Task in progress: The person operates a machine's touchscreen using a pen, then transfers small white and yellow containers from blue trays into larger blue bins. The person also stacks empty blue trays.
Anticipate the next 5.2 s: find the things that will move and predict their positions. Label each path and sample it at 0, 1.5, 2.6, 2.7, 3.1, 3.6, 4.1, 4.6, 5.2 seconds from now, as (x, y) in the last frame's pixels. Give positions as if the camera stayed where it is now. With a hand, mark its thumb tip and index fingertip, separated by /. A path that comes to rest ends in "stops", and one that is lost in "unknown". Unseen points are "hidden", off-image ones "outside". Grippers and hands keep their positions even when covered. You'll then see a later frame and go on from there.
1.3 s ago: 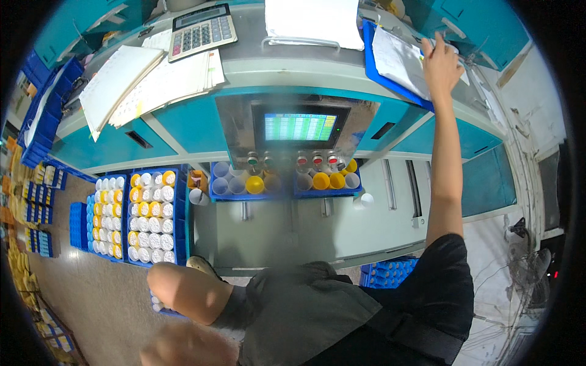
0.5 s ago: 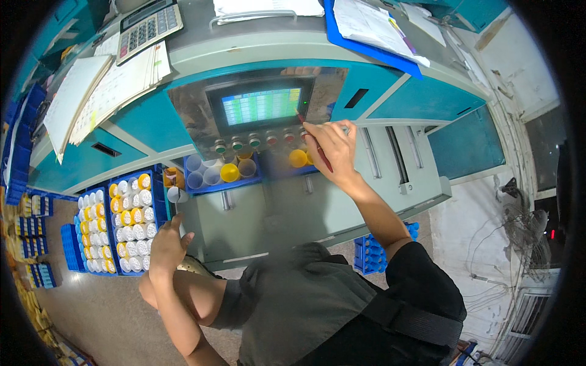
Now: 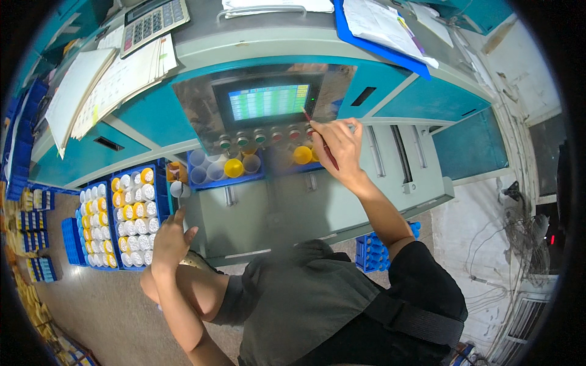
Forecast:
red pen: (321, 140) (322, 140) (321, 141) (320, 141) (320, 141) (320, 135) (309, 141) (306, 132) (309, 137)
left hand: (193, 229)/(182, 208) (195, 231)/(184, 209) (195, 231)/(184, 210) (195, 231)/(184, 210) (195, 230)/(185, 209) (193, 231)/(182, 209) (188, 239)/(177, 217) (186, 241)/(174, 219) (186, 244)/(173, 223)
right hand: (317, 136)/(315, 124) (318, 135)/(315, 125) (317, 135)/(315, 126) (317, 135)/(314, 126) (317, 134)/(313, 125) (314, 131)/(312, 119) (300, 137)/(302, 124) (297, 130)/(298, 116) (300, 134)/(300, 122)

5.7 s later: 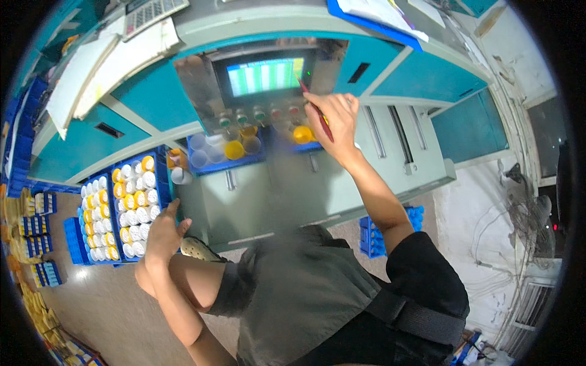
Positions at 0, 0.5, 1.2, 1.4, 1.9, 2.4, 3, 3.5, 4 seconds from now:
red pen: (317, 111) (314, 108) (302, 103) (299, 102) (320, 105) (308, 106) (273, 105) (280, 114) (288, 109)
right hand: (309, 111)/(309, 98) (310, 106)/(306, 95) (299, 102)/(293, 91) (296, 100)/(289, 89) (319, 102)/(313, 92) (302, 102)/(299, 90) (271, 106)/(265, 93) (274, 111)/(272, 102) (280, 105)/(278, 95)

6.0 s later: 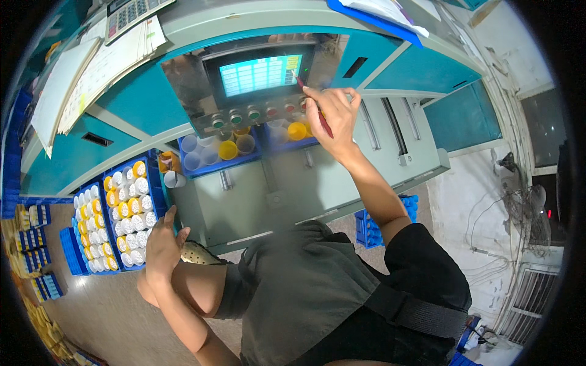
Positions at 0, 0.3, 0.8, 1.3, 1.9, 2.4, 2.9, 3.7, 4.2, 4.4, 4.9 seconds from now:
red pen: (316, 108) (311, 104) (300, 96) (308, 104) (315, 109) (315, 105) (315, 109) (285, 105) (295, 105) stops
right hand: (310, 101)/(307, 90) (304, 98)/(302, 88) (295, 92)/(290, 81) (301, 99)/(298, 90) (310, 102)/(307, 93) (309, 102)/(309, 89) (311, 106)/(308, 95) (280, 105)/(278, 92) (289, 102)/(287, 89) stops

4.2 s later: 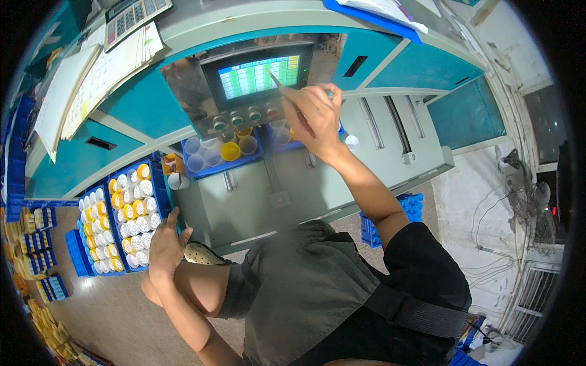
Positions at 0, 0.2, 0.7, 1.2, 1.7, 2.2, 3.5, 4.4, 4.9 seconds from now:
red pen: (294, 106) (295, 107) (294, 107) (298, 106) (310, 106) (316, 110) stops
right hand: (288, 103)/(285, 91) (288, 104)/(286, 92) (289, 102)/(285, 92) (292, 102)/(287, 91) (304, 102)/(303, 89) (311, 107)/(310, 96) stops

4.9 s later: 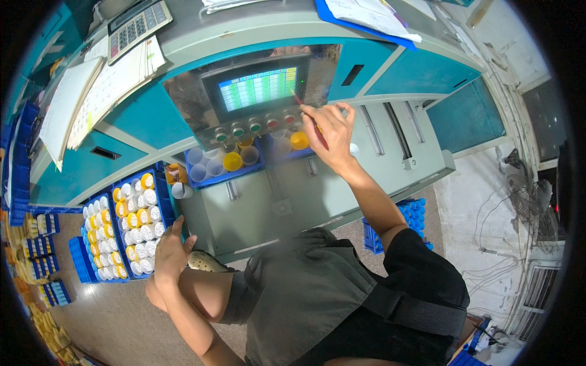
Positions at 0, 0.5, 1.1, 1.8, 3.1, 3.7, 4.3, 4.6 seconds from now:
red pen: (312, 122) (314, 120) (386, 75) hidden hidden hidden hidden hidden
left hand: (193, 239)/(180, 219) (193, 239)/(180, 219) (194, 240)/(181, 219) (205, 240)/(189, 228) (254, 330)/(254, 325) (197, 331)/(194, 328) (130, 283)/(119, 281) (117, 266)/(106, 269)
right hand: (307, 118)/(305, 109) (308, 115)/(306, 104) (369, 72)/(374, 56) outside (234, 304)/(227, 297) (112, 275)/(114, 272) (97, 244)/(98, 243) (105, 185)/(107, 186)

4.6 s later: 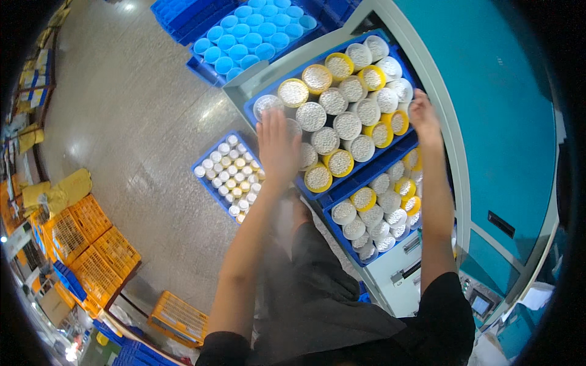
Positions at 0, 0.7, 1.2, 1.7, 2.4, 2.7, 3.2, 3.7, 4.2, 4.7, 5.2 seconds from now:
bunch of white and yellow cups: (366, 89) (366, 89) (366, 89) (375, 94) (392, 96) (337, 166) (203, 218) (231, 175) (238, 168) stops
left hand: (298, 135)/(280, 109) (287, 116)/(284, 113) (278, 114)/(270, 113) (363, 88)/(389, 76) (365, 73)/(403, 71) (284, 153)/(350, 153) (190, 215)/(205, 209) (218, 170)/(233, 168) (232, 166)/(243, 160) (227, 165)/(242, 155) (227, 163)/(240, 154)
right hand: (419, 90)/(412, 88) (302, 177)/(307, 169) (285, 172)/(302, 168) (371, 115)/(398, 96) (386, 125)/(415, 106) (319, 228)/(370, 213) (198, 235)/(215, 227) (229, 188)/(241, 178) (239, 179)/(251, 171) (242, 177)/(254, 169) (235, 186)/(246, 179)

